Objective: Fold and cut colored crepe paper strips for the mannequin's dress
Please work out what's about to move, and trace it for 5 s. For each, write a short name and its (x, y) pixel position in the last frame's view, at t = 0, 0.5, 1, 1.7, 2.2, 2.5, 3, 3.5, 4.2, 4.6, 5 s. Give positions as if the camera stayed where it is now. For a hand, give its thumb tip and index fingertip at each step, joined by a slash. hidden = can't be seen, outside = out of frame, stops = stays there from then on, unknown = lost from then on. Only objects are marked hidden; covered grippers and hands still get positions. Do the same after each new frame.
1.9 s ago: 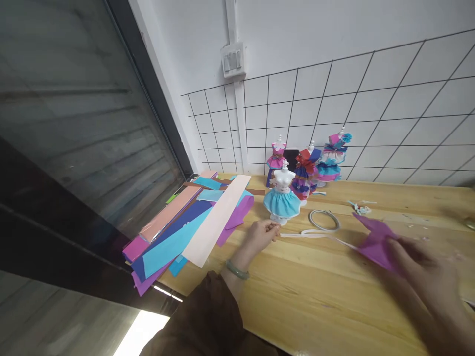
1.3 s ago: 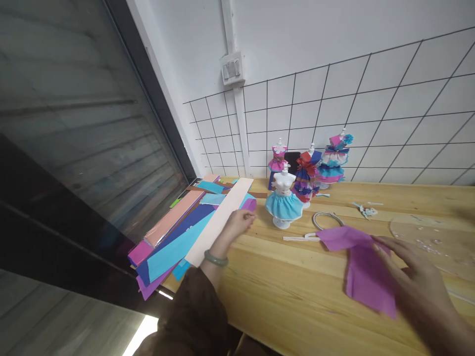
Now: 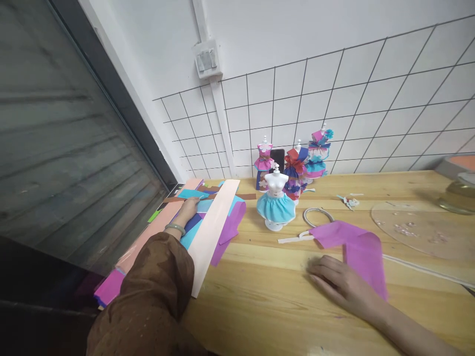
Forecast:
turquoise crepe paper piece: hidden (188, 184) (253, 239) (278, 271) (284, 278) (284, 278) (271, 266) (269, 265) (278, 281) (276, 273) (276, 273)
pale blue crepe paper piece: (205, 206) (205, 206) (205, 206) (205, 206) (205, 206) (205, 206) (205, 206) (200, 206) (240, 244) (317, 320) (346, 329)
right hand: (314, 280)/(306, 273) (314, 279)/(307, 276) (313, 280)/(309, 276) (298, 267)/(286, 253) (293, 265)/(289, 253) (297, 264)/(290, 255) (280, 300)/(273, 294) (279, 299)/(272, 290) (299, 269)/(284, 263) (326, 311)/(315, 269) (349, 314)/(342, 291)

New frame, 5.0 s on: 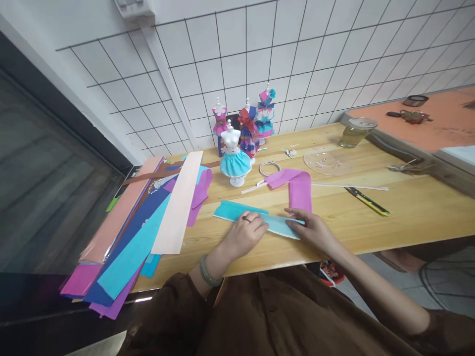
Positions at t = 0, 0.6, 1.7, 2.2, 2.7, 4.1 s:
turquoise crepe paper piece: (239, 212) (237, 218) (233, 217) (233, 215) (229, 214) (229, 214)
pale blue crepe paper piece: (284, 226) (287, 219) (278, 210) (278, 208) (276, 210) (274, 206)
left hand: (264, 230)/(268, 229) (252, 226)/(252, 223) (254, 227)/(260, 225) (253, 228)/(261, 227) (253, 229)/(264, 224) (258, 232)/(264, 229)
right hand: (287, 221)/(284, 211) (296, 212)/(293, 211) (288, 206)/(284, 198) (290, 204)/(285, 196) (287, 205)/(281, 198) (270, 237)/(261, 225)

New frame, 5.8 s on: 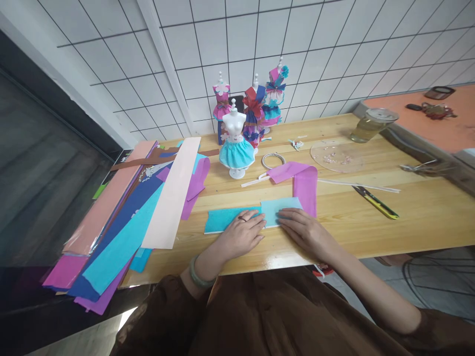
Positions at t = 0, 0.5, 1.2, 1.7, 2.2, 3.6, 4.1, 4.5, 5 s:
turquoise crepe paper piece: (231, 219) (231, 219) (231, 219) (232, 221) (240, 219) (254, 224) stops
pale blue crepe paper piece: (281, 209) (280, 212) (284, 205) (294, 198) (303, 189) (249, 200) (240, 195) stops
yellow and black snips: (375, 202) (375, 202) (375, 202) (375, 202) (375, 202) hidden (271, 210) (267, 209) (266, 206)
left hand: (263, 237)/(269, 223) (263, 238)/(267, 225) (265, 221)/(254, 192) (270, 219)/(269, 207) (271, 228)/(280, 225) (255, 195)/(254, 191) (245, 190)/(242, 183) (247, 191)/(244, 187) (248, 191)/(245, 188)
right hand: (285, 228)/(276, 222) (284, 202)/(277, 198) (289, 192)/(288, 194) (300, 185)/(298, 186) (314, 188)/(314, 191) unknown

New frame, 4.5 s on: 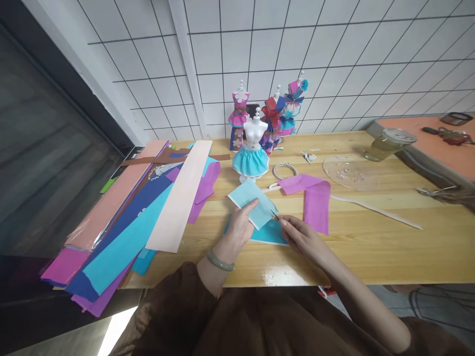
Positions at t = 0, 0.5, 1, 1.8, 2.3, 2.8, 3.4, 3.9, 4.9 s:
pale blue crepe paper piece: (253, 204) (254, 203) (253, 204) (254, 204) (255, 203) (258, 205) (258, 206) (259, 206) (262, 210)
yellow and black snips: (281, 222) (281, 218) (280, 218) (278, 218) (279, 218) (278, 214) stops
left hand: (260, 200)/(257, 196) (262, 201)/(258, 196) (261, 200)/(258, 196) (262, 201)/(259, 196) (267, 205)/(262, 197) (272, 209)/(266, 202) (272, 211)/(267, 203) (273, 211)/(267, 202) (276, 214)/(272, 203)
right hand: (281, 220)/(275, 224) (279, 217)/(285, 233) (279, 218)/(283, 232) (278, 218)/(283, 233) (279, 217)/(286, 233) (278, 214)/(280, 225) (277, 215)/(283, 228) (277, 215)/(278, 225) (276, 212)/(271, 211)

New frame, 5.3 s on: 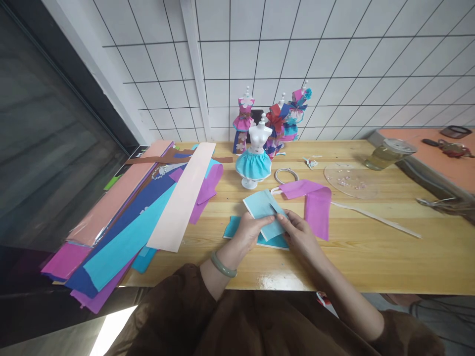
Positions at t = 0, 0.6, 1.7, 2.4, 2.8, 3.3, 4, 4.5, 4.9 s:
pale blue crepe paper piece: (264, 214) (266, 215) (269, 219) (271, 222) (272, 224) (272, 224) (273, 225) (273, 220) (279, 218)
yellow and black snips: (278, 215) (279, 214) (278, 210) (279, 209) (280, 210) (280, 210) (309, 209) (361, 218) (375, 224)
narrow pale blue paper offcut: hidden hidden hidden hidden (282, 205) (283, 206) (304, 201) (353, 216) (365, 221)
left hand: (277, 216)/(273, 206) (271, 209)/(270, 204) (276, 214)/(275, 207) (278, 215)/(277, 208) (279, 217)/(278, 210) (279, 217)/(278, 210) (279, 218)/(278, 216) (273, 212)/(274, 208) (279, 213)/(283, 216)
right hand: (278, 215)/(272, 215) (278, 215)/(273, 212) (279, 213)/(275, 209) (279, 212)/(276, 209) (280, 210)/(277, 206) (280, 211)/(275, 207) (308, 208)/(304, 203) (352, 222)/(361, 216) (295, 227)/(289, 221)

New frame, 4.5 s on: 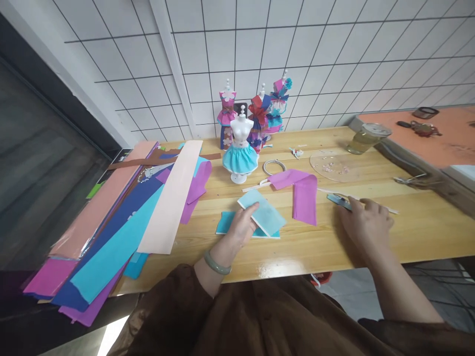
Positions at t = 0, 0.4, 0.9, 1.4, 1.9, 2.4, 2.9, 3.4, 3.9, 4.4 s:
turquoise crepe paper piece: (257, 231) (257, 231) (231, 222) stops
pale blue crepe paper piece: (262, 212) (267, 209) (288, 222) (289, 224) (289, 225) (289, 224) (290, 225) stops
yellow and black snips: (344, 202) (357, 205) stops
narrow pale blue paper offcut: (338, 200) (348, 203) stops
left hand: (261, 204)/(263, 200) (266, 205)/(272, 207) (275, 236)/(271, 216) (277, 239)/(268, 217) (270, 233)/(268, 218) (270, 233)/(270, 222) (271, 234)/(271, 222) (273, 237)/(271, 219) (269, 231)/(271, 220) unknown
right hand: (337, 206)/(345, 200) (283, 216)/(278, 211) (301, 217)/(296, 211) (304, 218)/(299, 210) (305, 219)/(300, 211) (304, 219)/(300, 210) (304, 218)/(301, 210) (305, 219)/(301, 211) (306, 220)/(302, 212) (309, 217)/(306, 209)

